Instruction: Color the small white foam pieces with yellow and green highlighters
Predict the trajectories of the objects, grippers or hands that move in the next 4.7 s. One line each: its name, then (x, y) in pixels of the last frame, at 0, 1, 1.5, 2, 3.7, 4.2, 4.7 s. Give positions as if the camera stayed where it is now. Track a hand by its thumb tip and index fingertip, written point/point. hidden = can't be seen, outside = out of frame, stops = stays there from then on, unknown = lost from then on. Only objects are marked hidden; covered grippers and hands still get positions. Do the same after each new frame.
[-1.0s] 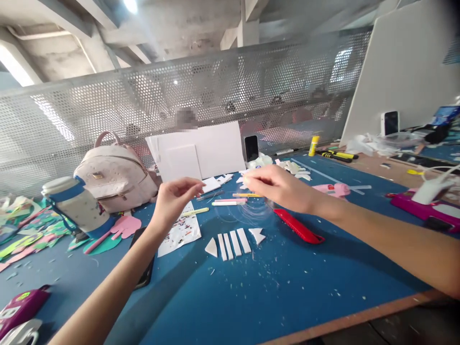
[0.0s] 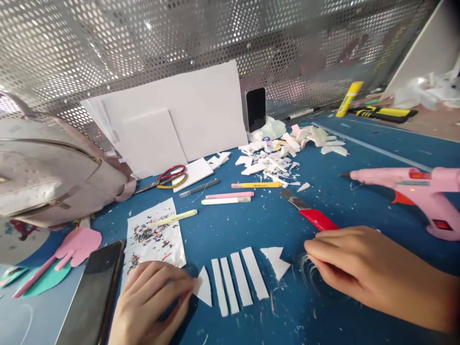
red and yellow scissors: (168, 178) (168, 178) (168, 178) (168, 178) hidden (161, 181) (160, 172)
clear fishing line: (315, 278) (357, 324) outside hidden hidden hidden hidden
left hand: (187, 289)/(199, 285) (163, 303)/(168, 318) (212, 316)/(207, 315) (247, 275)/(248, 275) (180, 183)/(177, 184) (204, 196)/(200, 191) (204, 196)/(201, 193)
right hand: (312, 258)/(333, 273) (315, 259)/(351, 276) (314, 286)/(346, 318) (293, 275)/(301, 283) (254, 105)/(248, 112) (153, 177)/(154, 169) (139, 175)/(138, 164)

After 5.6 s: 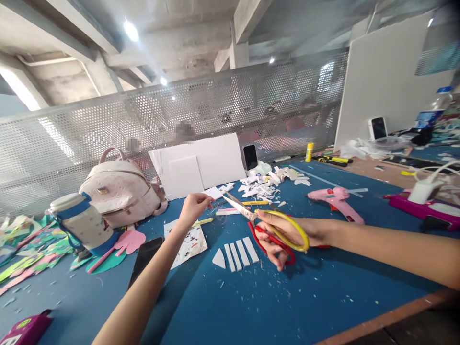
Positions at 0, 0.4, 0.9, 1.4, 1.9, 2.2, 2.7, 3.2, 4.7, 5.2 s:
red and yellow scissors: (272, 230) (262, 225) (257, 224) (260, 216) (296, 226) (290, 234) (289, 234) hidden (290, 232) (291, 227)
left hand: (214, 199)/(212, 198) (219, 199)/(217, 200) (222, 201)/(219, 202) (218, 200)/(215, 200) (192, 180)/(193, 182) (189, 177)/(190, 180) (180, 174)/(182, 178) (168, 173)/(171, 177) (209, 206)/(210, 200) (241, 270)/(233, 231)
right hand: (256, 208)/(269, 238) (246, 208)/(261, 235) (240, 209)/(253, 234) (242, 207)/(258, 225) (283, 218)/(302, 223) (290, 231)/(298, 228) (216, 210)/(214, 206) (174, 185)/(173, 181) (299, 233)/(294, 227) (296, 225)/(301, 222)

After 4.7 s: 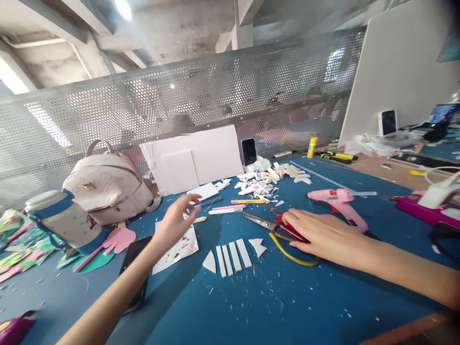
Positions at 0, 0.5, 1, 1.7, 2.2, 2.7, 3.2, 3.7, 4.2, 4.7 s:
red and yellow scissors: (286, 236) (288, 230) (232, 185) stops
pale yellow highlighter: (199, 219) (199, 219) (199, 219) (199, 219) (199, 219) (199, 219) (199, 219) (199, 219) (180, 225) (201, 222)
left hand: (200, 206)/(202, 199) (232, 275)/(225, 233) (230, 279)/(226, 238) (229, 276)/(226, 240) (229, 275)/(227, 240) (229, 275)/(227, 242) (230, 276)/(227, 243) stops
right hand: (295, 237)/(291, 230) (293, 228)/(299, 226) (234, 189)/(234, 183) (227, 190)/(226, 184) (232, 224)/(222, 216) (233, 225)/(225, 220) (234, 225)/(225, 221) (234, 224)/(225, 219) (187, 229)/(182, 223) (181, 220)/(180, 212)

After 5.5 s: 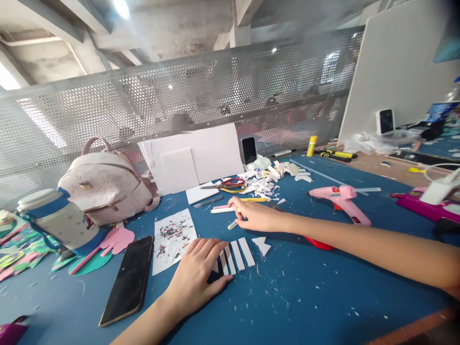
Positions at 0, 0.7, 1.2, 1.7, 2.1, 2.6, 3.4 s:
pale yellow highlighter: (239, 215) (264, 221) (271, 237) (259, 242) (245, 247) (251, 250) (276, 220)
white foam fish tail piece: (262, 245) (262, 245) (262, 245) (251, 251) (237, 256) (243, 260) (247, 262)
white foam strip: (247, 252) (247, 252) (247, 252) (241, 257) (230, 262) (229, 262) hidden
left hand: (232, 276)/(230, 246) (234, 276)/(230, 244) (256, 276)/(248, 236) (245, 269)/(243, 231) (231, 273)/(232, 236) (237, 279)/(233, 242) (246, 283)/(249, 275)
right hand: (237, 222)/(230, 211) (264, 212)/(250, 215) (265, 255)/(261, 238) (256, 262)/(251, 242) (243, 269)/(236, 246) (250, 274)/(241, 250) (264, 218)/(261, 230)

